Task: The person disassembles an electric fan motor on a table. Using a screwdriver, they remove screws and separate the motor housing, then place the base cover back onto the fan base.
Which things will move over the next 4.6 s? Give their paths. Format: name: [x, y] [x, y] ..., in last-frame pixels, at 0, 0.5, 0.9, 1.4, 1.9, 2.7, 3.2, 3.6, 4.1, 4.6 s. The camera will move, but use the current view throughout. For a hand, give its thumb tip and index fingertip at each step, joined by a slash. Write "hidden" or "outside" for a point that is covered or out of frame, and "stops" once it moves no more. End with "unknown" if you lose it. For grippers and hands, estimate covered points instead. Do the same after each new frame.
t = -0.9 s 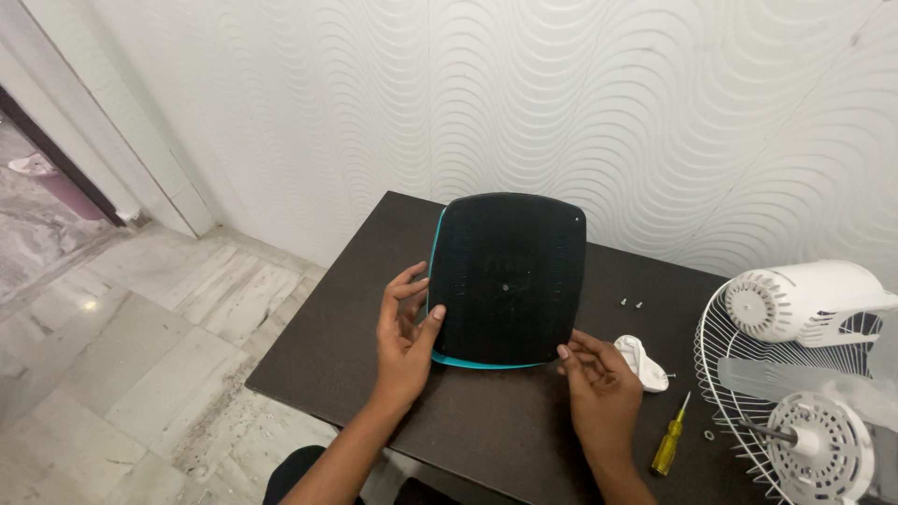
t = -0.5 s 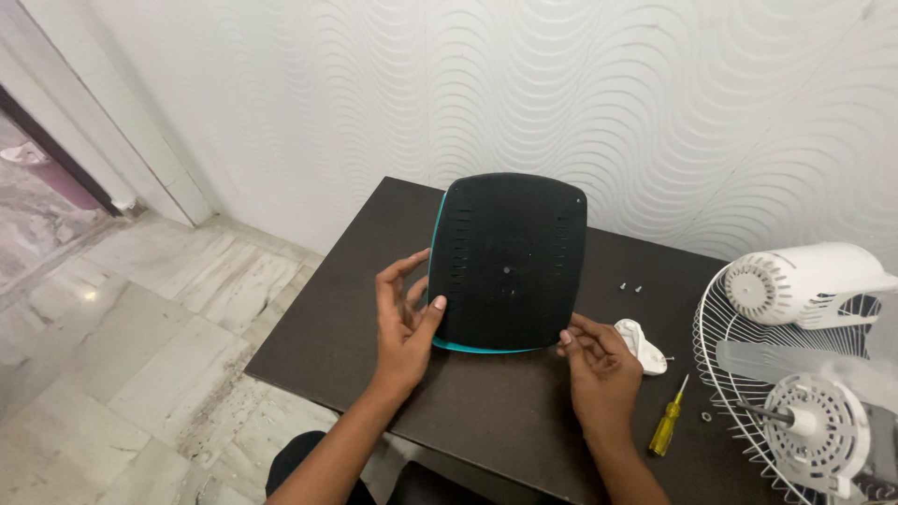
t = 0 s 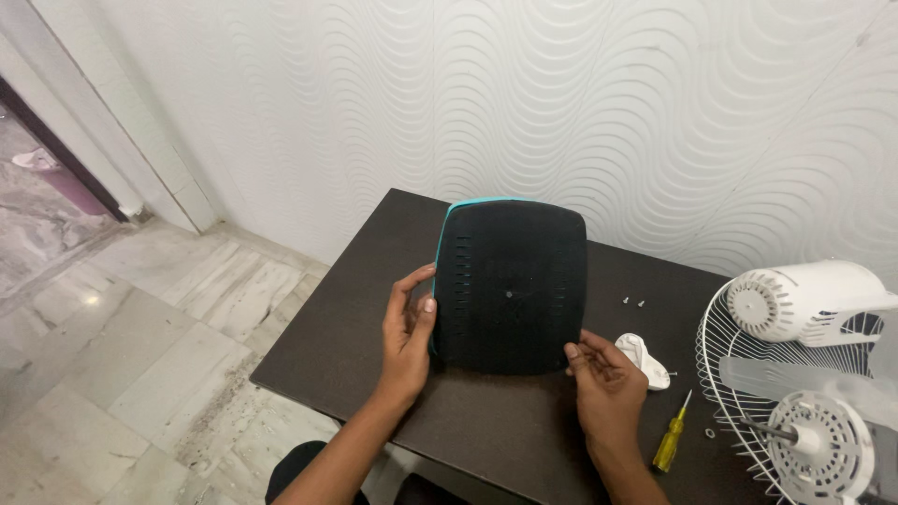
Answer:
turquoise fan base with black cover: [509, 286] [506, 284] [499, 284] [504, 295] [504, 320] [498, 325] [502, 328] [510, 319] [507, 274] [509, 239]
left hand: [433, 300]/[434, 270] [443, 305]/[432, 272] [451, 309]/[426, 260] [462, 331]/[444, 286] [451, 372]/[440, 317] [454, 333]/[447, 291] [457, 325]/[455, 285] [473, 330]/[469, 291] [476, 317]/[468, 277] [493, 280]/[478, 243]
right hand: [568, 349]/[575, 330] [564, 343]/[570, 327] [558, 344]/[569, 329] [551, 362]/[573, 322] [574, 354]/[587, 309] [570, 363]/[584, 325] [564, 336]/[573, 293] [589, 303]/[581, 278] [553, 335]/[559, 317] [660, 307]/[660, 293]

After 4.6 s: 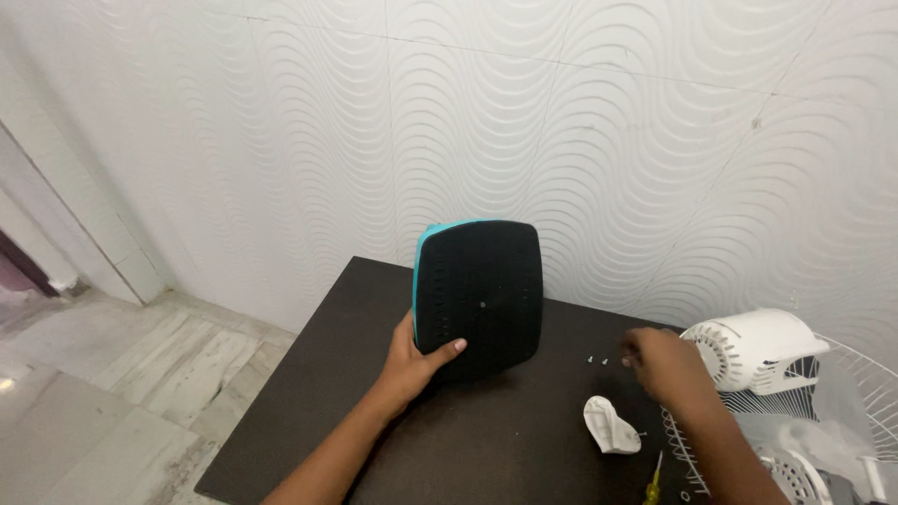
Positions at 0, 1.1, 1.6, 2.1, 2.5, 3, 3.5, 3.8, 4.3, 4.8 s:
turquoise fan base with black cover: [477, 299] [486, 304] [500, 293] stops
small silver screw: [605, 362] hidden hidden [488, 376] stops
left hand: [463, 342]/[447, 304] [462, 345]/[441, 299] [478, 339]/[465, 303] [483, 349]/[466, 295] stops
right hand: [625, 356]/[624, 342] [500, 397]/[499, 393] [492, 377]/[499, 365] [492, 383]/[490, 370] [491, 383]/[486, 373] [487, 384]/[481, 372] [481, 379]/[486, 376] [485, 378]/[488, 367] [481, 377]/[490, 366] outside/[654, 479]

